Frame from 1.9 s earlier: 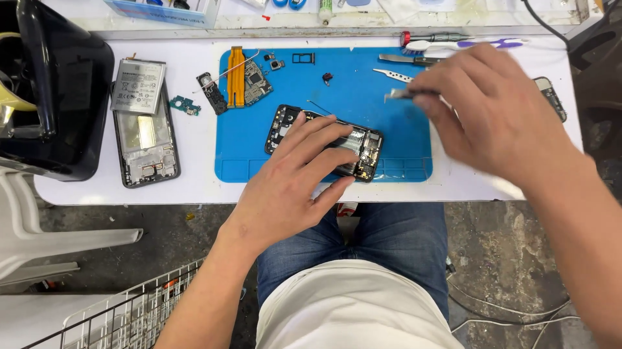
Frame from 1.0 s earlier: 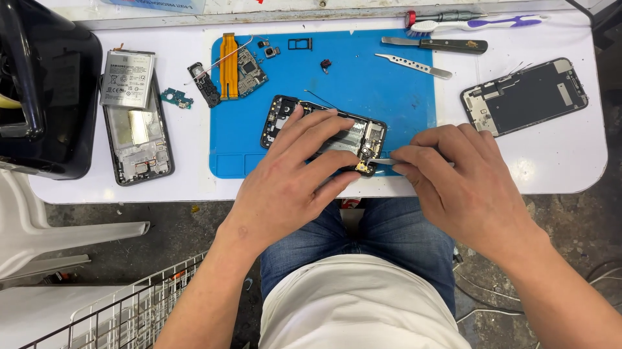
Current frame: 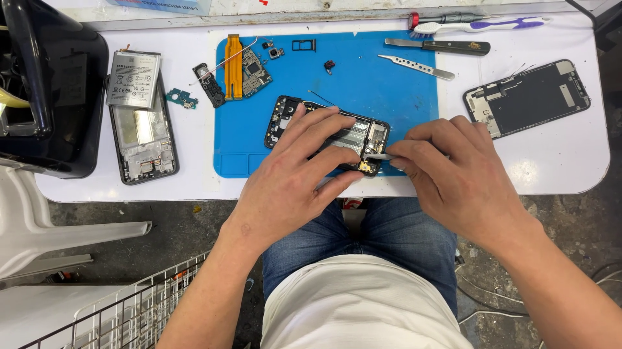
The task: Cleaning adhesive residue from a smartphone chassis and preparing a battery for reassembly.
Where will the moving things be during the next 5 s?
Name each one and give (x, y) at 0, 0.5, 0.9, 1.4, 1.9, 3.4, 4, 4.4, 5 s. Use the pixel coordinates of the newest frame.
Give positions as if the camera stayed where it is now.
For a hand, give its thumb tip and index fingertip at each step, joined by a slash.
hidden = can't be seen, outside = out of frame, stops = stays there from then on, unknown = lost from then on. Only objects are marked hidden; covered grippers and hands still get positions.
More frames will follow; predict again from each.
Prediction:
curved metal tweezers: (386, 157) (385, 155) (390, 151) (413, 156) (408, 159) (397, 162) (417, 158) (398, 155) (414, 150)
right hand: (400, 155)/(392, 153) (399, 153)/(391, 148) (400, 155)/(398, 140) (428, 161)/(420, 148) (425, 164)/(416, 150) (416, 162)/(407, 154) (431, 162)/(427, 154) (412, 159)/(408, 148) (427, 161)/(425, 149)

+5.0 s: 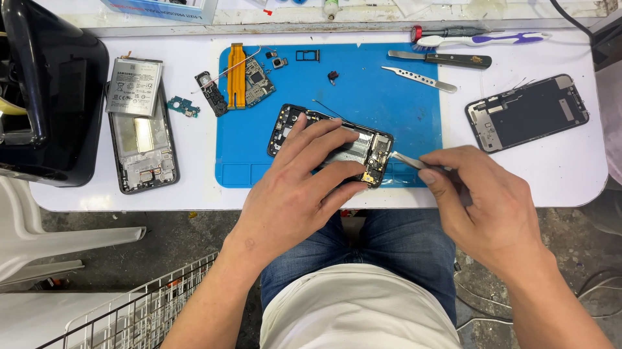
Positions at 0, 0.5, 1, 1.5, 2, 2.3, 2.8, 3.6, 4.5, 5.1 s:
curved metal tweezers: (416, 163) (423, 166) (423, 160) (433, 155) (415, 168) (406, 168) (404, 171) (401, 174) (402, 175) (406, 178)
right hand: (428, 174)/(426, 161) (437, 173)/(428, 157) (438, 167)/(433, 158) (449, 163)/(447, 152) (432, 171)/(426, 162) (424, 171)/(416, 163) (421, 174)/(421, 163) (420, 178)/(424, 168) (422, 178)/(422, 167) (417, 186)/(420, 173)

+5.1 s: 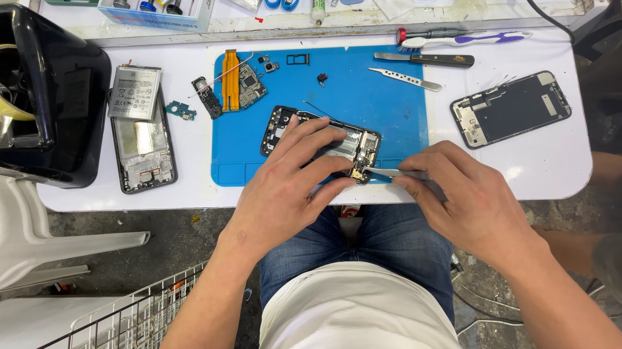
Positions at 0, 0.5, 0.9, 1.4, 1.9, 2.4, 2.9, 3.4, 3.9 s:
right hand: (403, 180)/(406, 168) (402, 183)/(404, 169) (403, 179)/(403, 170) (404, 175)/(402, 169) (406, 177)/(401, 169) (407, 173)/(403, 167) (404, 169)/(402, 163) stops

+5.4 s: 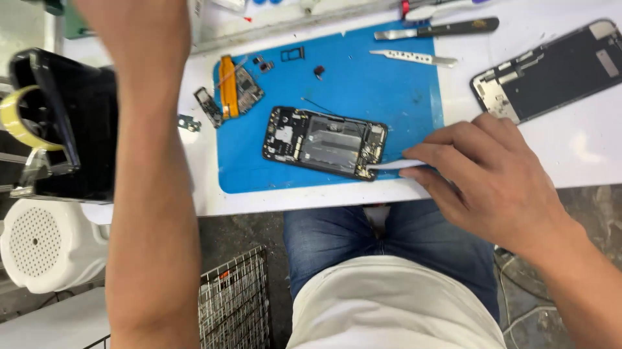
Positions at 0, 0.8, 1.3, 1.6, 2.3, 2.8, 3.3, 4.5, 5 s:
red plastic bottle: hidden (322, 157) (341, 157) (346, 162) (343, 170) (352, 174) (329, 160) hidden hidden

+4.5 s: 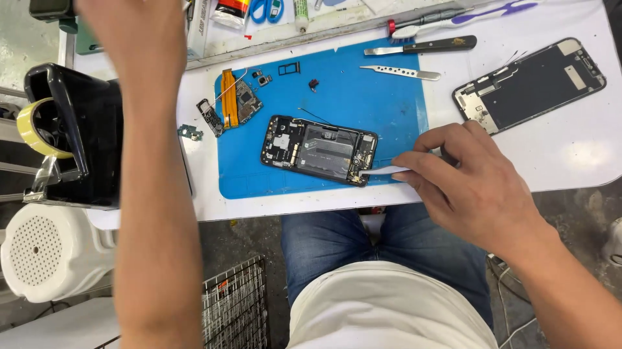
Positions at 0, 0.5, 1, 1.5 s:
left hand: outside (329, 182)/(350, 177) (347, 179)/(340, 175) (345, 184)/(339, 172)

